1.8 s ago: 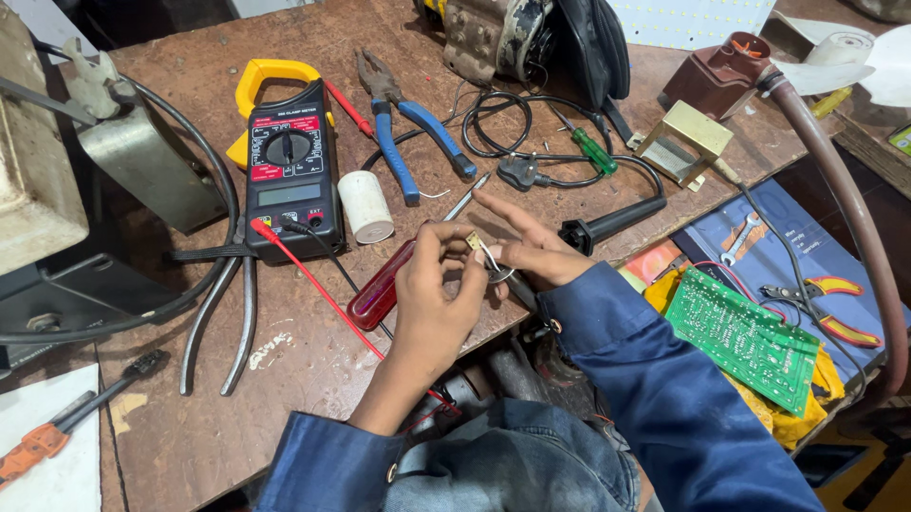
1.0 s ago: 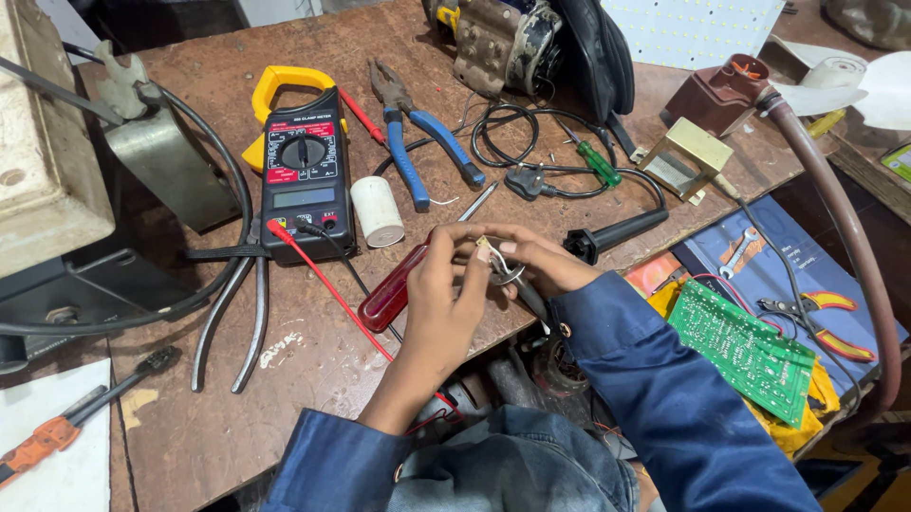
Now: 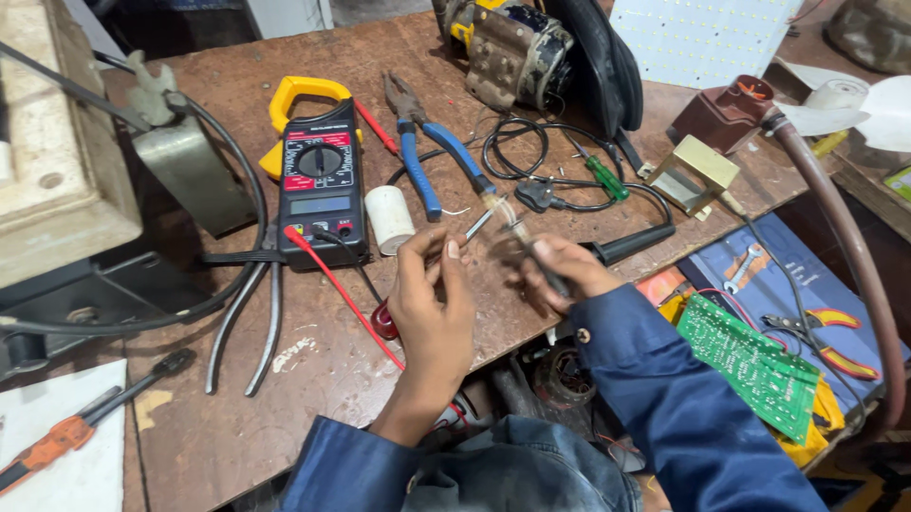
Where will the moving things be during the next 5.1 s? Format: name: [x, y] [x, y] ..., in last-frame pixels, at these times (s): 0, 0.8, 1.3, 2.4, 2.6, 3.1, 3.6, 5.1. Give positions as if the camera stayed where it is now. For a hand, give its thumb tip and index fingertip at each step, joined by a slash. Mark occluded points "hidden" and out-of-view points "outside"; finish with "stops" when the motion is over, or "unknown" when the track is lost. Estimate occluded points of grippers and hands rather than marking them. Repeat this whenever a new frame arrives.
grey metal soldering iron barrel with heating element: [532, 252] [536, 248] [530, 241] [520, 253] [519, 252] [518, 251] [514, 257] [540, 223]
orange and black toothbrush: [94, 417] [100, 406] hidden [213, 413] [289, 359] [273, 349] [267, 355] [272, 358]
left hand: [453, 247]/[443, 228] [134, 449]/[84, 426] [131, 413]/[89, 404] [264, 418]/[245, 366] [324, 370]/[326, 338] [304, 374]/[305, 335] [321, 359]/[311, 332] [499, 284]/[501, 262]
right hand: [540, 249]/[512, 251] [539, 250]/[528, 230] [529, 245]/[535, 217] [529, 247]/[557, 235] [528, 246]/[557, 235] [526, 244]/[556, 236] [515, 244]/[544, 232] [536, 206]/[551, 211]

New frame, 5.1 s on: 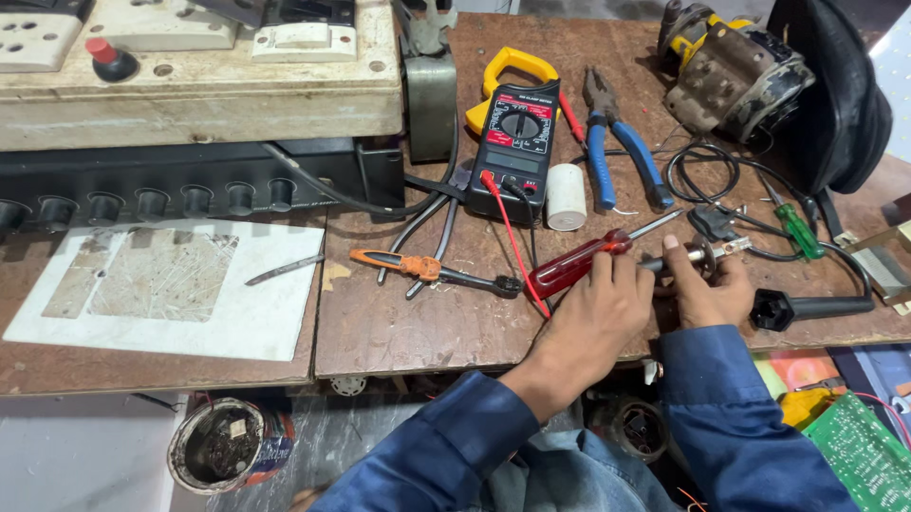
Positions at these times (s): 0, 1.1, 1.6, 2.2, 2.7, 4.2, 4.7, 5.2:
grey metal soldering iron barrel with heating element: [678, 259] [674, 293] [667, 300] [669, 306] [669, 307] [650, 314] [644, 290] [635, 308]
left hand: [615, 301]/[627, 280] [598, 317]/[607, 299] [587, 319]/[602, 303] [585, 317]/[610, 295] [590, 324]/[612, 298] [555, 293]/[569, 273] [443, 274]/[459, 253] [452, 279]/[469, 258]
right hand: [675, 242]/[689, 253] [687, 270]/[685, 284] [676, 280]/[684, 291] [682, 288]/[685, 295] [681, 290]/[686, 297] [674, 290]/[675, 293] [673, 272]/[686, 286] [656, 283]/[648, 285]

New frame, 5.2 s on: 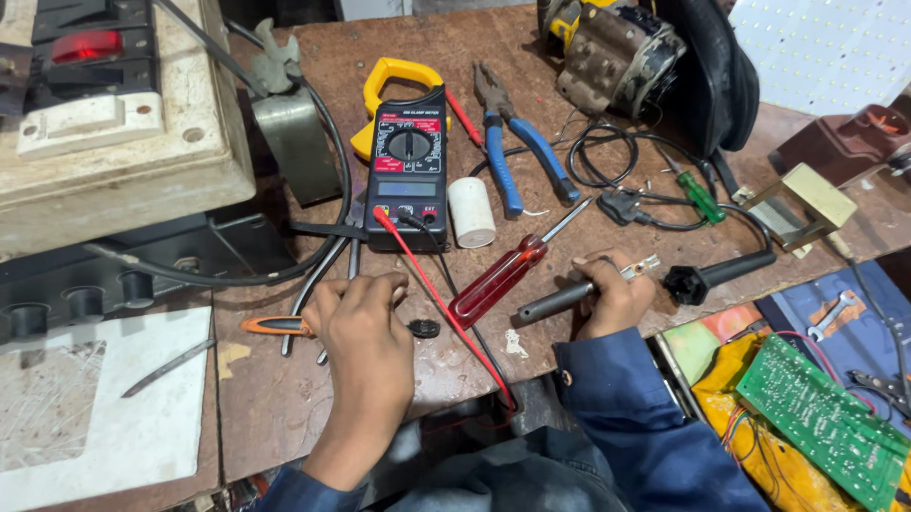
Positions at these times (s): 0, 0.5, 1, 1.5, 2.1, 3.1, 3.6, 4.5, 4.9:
grey metal soldering iron barrel with heating element: [576, 293] [565, 292] [577, 290] [580, 281] [609, 259] [621, 231] [623, 235] [627, 242] [616, 253]
left hand: [387, 310]/[400, 285] [376, 309]/[389, 275] [388, 308]/[398, 276] [407, 311]/[399, 260] [455, 281]/[442, 240] outside outside outside outside
right hand: [591, 265]/[584, 268] [580, 268]/[575, 273] [596, 264]/[590, 271] [599, 258]/[594, 267] [623, 234]/[622, 238] [611, 223]/[630, 209] [617, 227]/[635, 210] [640, 219]/[640, 228] [629, 227]/[631, 228]

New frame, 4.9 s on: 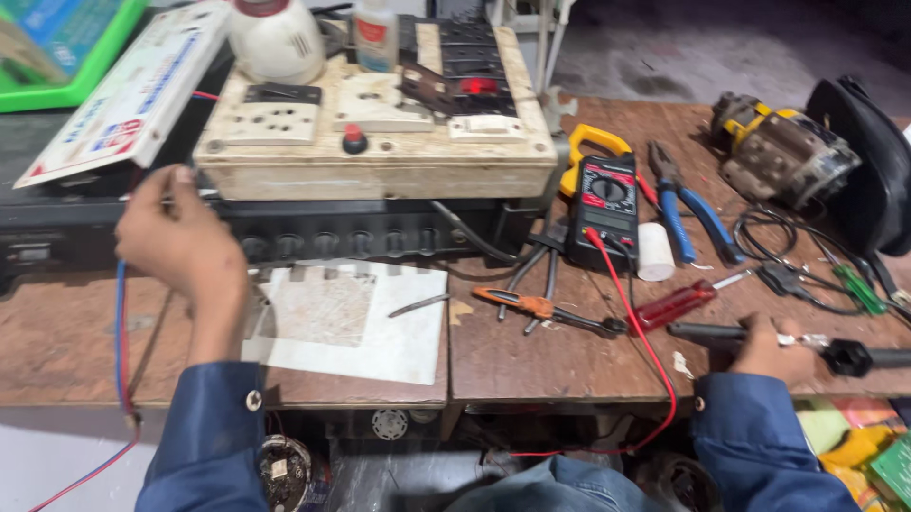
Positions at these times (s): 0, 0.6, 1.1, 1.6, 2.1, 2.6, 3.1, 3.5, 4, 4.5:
grey metal soldering iron barrel with heating element: [733, 334] [714, 349] [698, 352] [697, 365] [695, 363] [683, 363] [682, 363] [681, 364] [679, 356] [720, 337]
left hand: [180, 167]/[172, 163] [551, 307]/[549, 290] [636, 378]/[667, 344] [629, 363]/[651, 355] [625, 366]/[649, 354] [617, 376]/[645, 357] [628, 376]/[640, 361] [611, 384]/[643, 358] [611, 378]/[648, 348] [630, 375]/[670, 339]
right hand: [752, 312]/[753, 314] [735, 327]/[730, 338] [710, 337]/[705, 347] [708, 346]/[703, 354] [705, 347]/[701, 358] [690, 346]/[683, 354] [691, 347]/[683, 353] [693, 347]/[684, 354] [701, 328]/[686, 335] [697, 314]/[711, 333]

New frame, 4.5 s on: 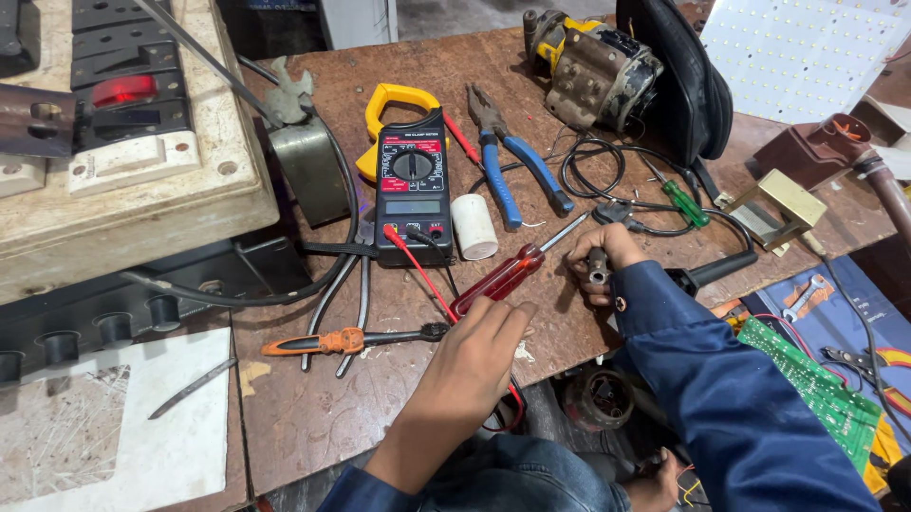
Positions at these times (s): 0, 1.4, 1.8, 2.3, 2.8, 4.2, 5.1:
grey metal soldering iron barrel with heating element: [598, 265] [576, 262] [580, 276] [570, 288] [561, 297] [561, 287] [579, 284]
left hand: [504, 352]/[531, 305] [598, 272]/[570, 274] [566, 287]/[574, 268] [438, 266]/[441, 259] [399, 283]/[401, 270] [399, 289]/[403, 281] [526, 321]/[529, 301]
right hand: [575, 248]/[589, 263] [577, 252]/[578, 258] [583, 234]/[589, 257] [573, 255]/[575, 268] [570, 267]/[564, 276] [571, 252]/[564, 267] [606, 239]/[580, 262]

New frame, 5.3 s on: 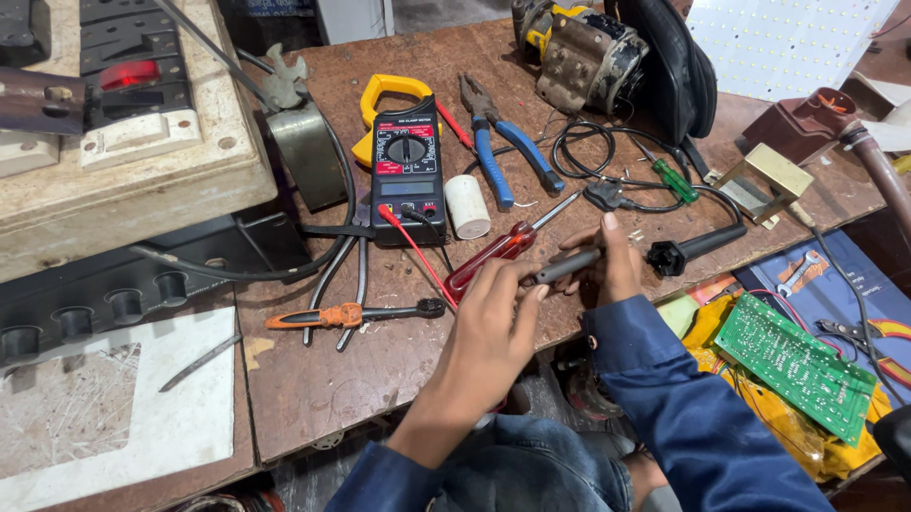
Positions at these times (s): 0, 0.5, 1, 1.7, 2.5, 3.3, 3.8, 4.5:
grey metal soldering iron barrel with heating element: [578, 260] [585, 256] [537, 201] [353, 210] [309, 224] [301, 186] [272, 197] [446, 121]
left hand: [539, 292]/[532, 270] [591, 281]/[569, 252] [534, 251]/[481, 223] [372, 243]/[269, 242] [271, 181]/[376, 213] [266, 165]/[338, 184] [301, 176]/[301, 168] [473, 142]/[424, 133]
right hand: [615, 217]/[571, 244] [613, 251]/[552, 250] [616, 267]/[537, 254] [604, 262]/[534, 259] [560, 237]/[537, 257] [555, 242]/[532, 258] [554, 243]/[532, 259] [554, 243]/[528, 251]

